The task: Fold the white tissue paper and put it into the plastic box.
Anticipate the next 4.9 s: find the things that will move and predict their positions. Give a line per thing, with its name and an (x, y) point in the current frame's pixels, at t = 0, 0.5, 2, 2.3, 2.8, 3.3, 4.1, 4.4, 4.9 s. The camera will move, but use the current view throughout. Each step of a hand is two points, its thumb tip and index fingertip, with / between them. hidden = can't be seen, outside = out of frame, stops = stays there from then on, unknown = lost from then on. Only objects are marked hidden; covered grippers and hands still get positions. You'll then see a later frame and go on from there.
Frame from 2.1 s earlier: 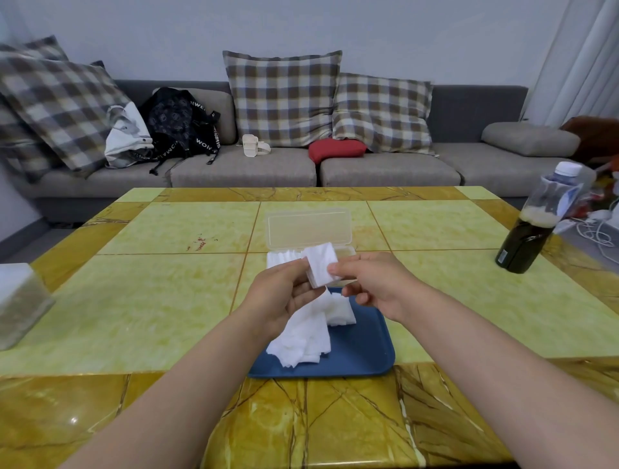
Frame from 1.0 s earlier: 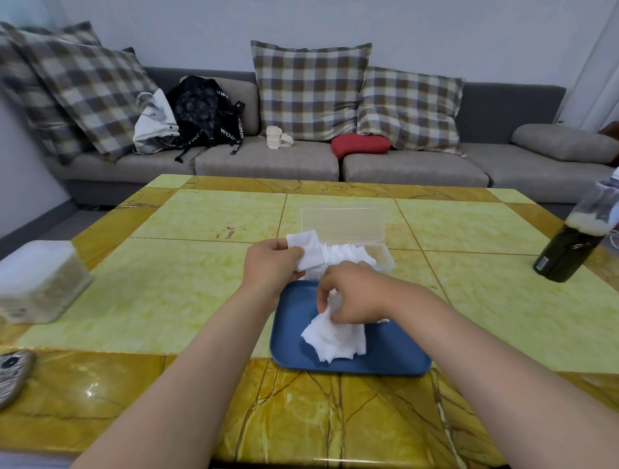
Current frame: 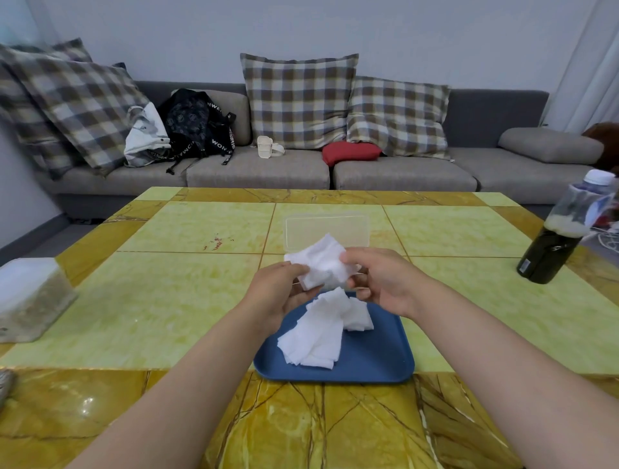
white folded tissue stack: (300, 263) (300, 258) (333, 272) (303, 266) (290, 261) (290, 259) (296, 259) (301, 257) (306, 261)
white folded tissue: (325, 260) (337, 271) hidden hidden hidden hidden hidden hidden hidden
white folded tissue: (297, 341) (297, 341) (297, 341) (297, 341) (288, 336) (321, 262) (325, 257) (327, 267) (337, 255)
left hand: (307, 269)/(310, 270) (299, 257)/(301, 261) (318, 254)/(329, 267) (298, 267)/(301, 267) (284, 262)/(286, 261) (290, 262)/(292, 262) (307, 265)/(306, 264) (312, 267)/(313, 266) (298, 258)/(307, 263)
right hand: (339, 263)/(337, 265) (346, 274)/(347, 267) (335, 275)/(348, 279) (326, 267)/(334, 256) (289, 332)/(295, 333) (329, 258)/(325, 263) (335, 243)/(331, 249) (334, 252)/(332, 255) (344, 246)/(341, 245)

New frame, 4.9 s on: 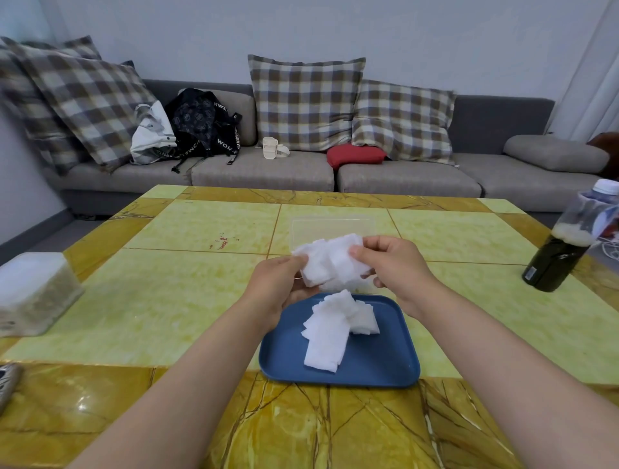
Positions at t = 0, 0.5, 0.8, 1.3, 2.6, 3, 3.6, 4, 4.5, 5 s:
white folded tissue stack: (313, 263) (336, 264) (337, 261) (386, 229) (351, 266) hidden hidden hidden hidden hidden
white folded tissue stack: hidden hidden hidden hidden hidden hidden (345, 308) (336, 311) (327, 291) (305, 277)
left hand: (306, 260)/(314, 265) (334, 257)/(341, 264) (335, 269)/(341, 264) (355, 247)/(358, 249) (345, 270)/(339, 242) (340, 277)/(331, 242) (338, 273)/(338, 246) (317, 292)/(324, 289) (326, 294)/(322, 300) (296, 277)/(300, 283)
right hand: (353, 249)/(350, 248) (338, 256)/(346, 251) (345, 255)/(342, 261) (386, 229)/(389, 230) (360, 262)/(357, 269) (353, 261)/(353, 250) (345, 275)/(345, 251) (342, 293)/(343, 305) (338, 287)/(339, 288) (342, 331)/(310, 330)

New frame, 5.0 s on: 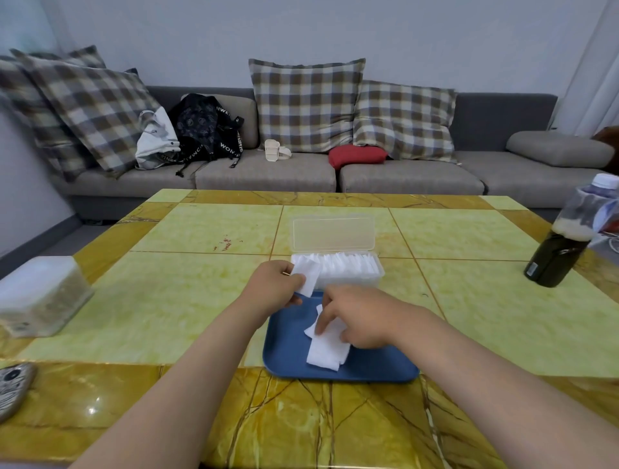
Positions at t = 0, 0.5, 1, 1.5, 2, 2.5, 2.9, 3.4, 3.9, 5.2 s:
white folded tissue stack: (307, 276) (317, 267) (339, 265) (305, 257) (300, 259) (320, 261) (321, 262) (329, 265) (323, 265) (306, 264)
white folded tissue: (332, 334) (340, 262) hidden hidden hidden hidden hidden hidden hidden hidden
white folded tissue: hidden (327, 324) (327, 324) (324, 327) (326, 297) (332, 255) (333, 257) (330, 249) (336, 249) hidden
left hand: (298, 276)/(301, 282) (320, 270)/(325, 270) (331, 255)/(342, 266) (294, 262)/(301, 268) (293, 264)/(301, 267) (325, 264)/(334, 262) (327, 262)/(335, 262) (325, 258)/(334, 255) (320, 262)/(328, 260) (306, 272)/(308, 269)
right hand: (343, 328)/(312, 328) (341, 268)/(341, 266) (336, 267)/(349, 268) (339, 326)/(314, 318) (331, 286)/(350, 299) (338, 254)/(340, 261) (338, 256)/(338, 261) (329, 248)/(331, 260) (343, 244)/(337, 252) (341, 322)/(326, 307)

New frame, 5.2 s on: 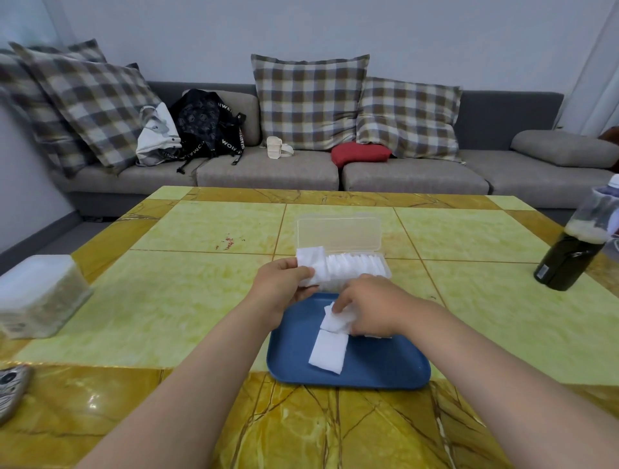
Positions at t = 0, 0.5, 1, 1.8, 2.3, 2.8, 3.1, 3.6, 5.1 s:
white folded tissue stack: (311, 265) (316, 267) (345, 275) (312, 267) (320, 262) (320, 263) (333, 268) (344, 266) (392, 236)
white folded tissue: (339, 317) (342, 276) hidden hidden hidden hidden hidden hidden hidden
white folded tissue: hidden (357, 310) (357, 310) (352, 297) (342, 270) (352, 256) (347, 270) hidden hidden
left hand: (312, 273)/(313, 270) (316, 266)/(317, 270) (336, 262)/(347, 269) (310, 268)/(308, 272) (327, 254)/(328, 262) (316, 258)/(320, 264) (333, 264)/(337, 265) (342, 269)/(343, 264) (373, 261)/(372, 259)
right hand: (347, 325)/(331, 309) (346, 266)/(342, 267) (343, 260)/(348, 257) (367, 296)/(365, 307) (353, 255)/(339, 254) (353, 252)/(353, 245) (343, 262)/(341, 250) (339, 257)/(346, 259) (399, 231)/(397, 234)

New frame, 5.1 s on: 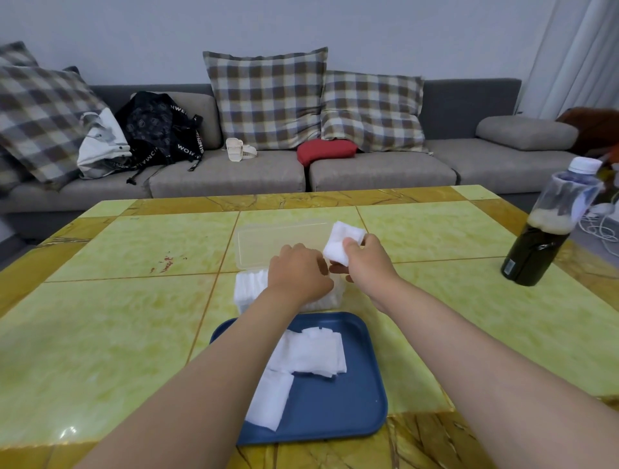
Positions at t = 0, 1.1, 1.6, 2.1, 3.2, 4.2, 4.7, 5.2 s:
white folded tissue stack: (343, 243) (314, 272) hidden hidden hidden hidden hidden hidden
white folded tissue stack: (285, 352) (285, 352) (285, 352) (285, 352) (289, 351) (254, 306) (260, 312) (286, 321)
white folded tissue: (270, 399) (270, 399) (270, 399) (270, 399) (270, 399) (264, 399) (277, 334) (291, 317)
left hand: (324, 274)/(324, 271) (301, 279)/(300, 279) (292, 283)/(291, 258) (294, 299)/(282, 259) (282, 348)/(284, 341) (245, 302)/(250, 305) (253, 308)/(256, 310) (281, 301)/(298, 308)
right hand: (349, 237)/(349, 240) (331, 261)/(328, 262) (331, 269)/(330, 274) (309, 298)/(309, 261) (318, 368)/(309, 324) (266, 393)/(238, 366) (282, 327)/(277, 328) (288, 311)/(287, 278)

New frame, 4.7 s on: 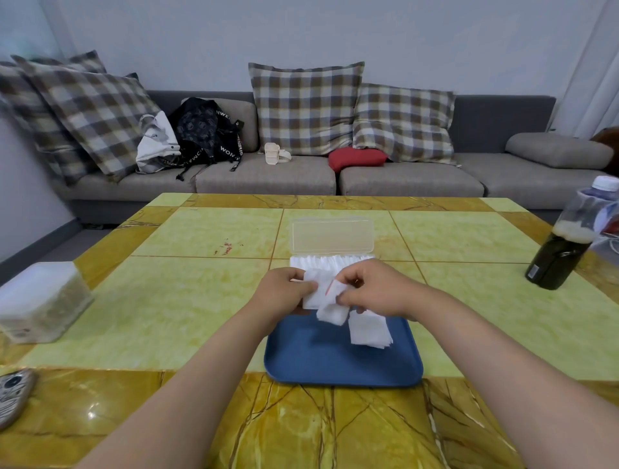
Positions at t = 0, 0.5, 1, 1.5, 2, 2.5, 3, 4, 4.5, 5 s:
white folded tissue stack: (316, 288) (340, 296) (323, 283) (320, 282) (346, 277) (326, 281) (322, 281) (340, 273) (345, 273) (321, 265)
white folded tissue: (335, 304) (345, 292) hidden hidden hidden hidden hidden hidden hidden hidden
white folded tissue: (368, 328) (368, 328) (369, 329) (357, 295) (348, 274) hidden hidden hidden hidden hidden
white folded tissue: hidden hidden hidden (363, 328) (363, 328) (363, 328) (363, 326) (350, 285) (353, 285) (350, 269)
left hand: (313, 283)/(314, 286) (341, 277)/(352, 285) (318, 276)/(322, 283) (315, 274)/(319, 280) (334, 277)/(344, 275) (326, 284)/(326, 282) (318, 277)/(321, 281) (331, 267)/(340, 270) (332, 264)/(342, 270) (316, 265)/(323, 269)
right hand: (340, 298)/(335, 299) (344, 287)/(342, 262) (364, 326)/(357, 309) (357, 294)/(359, 293) (341, 271)/(348, 270) (365, 284)/(357, 284) (357, 321)/(351, 313) (339, 266)/(347, 278) (339, 264)/(361, 277) (356, 265)/(356, 265)

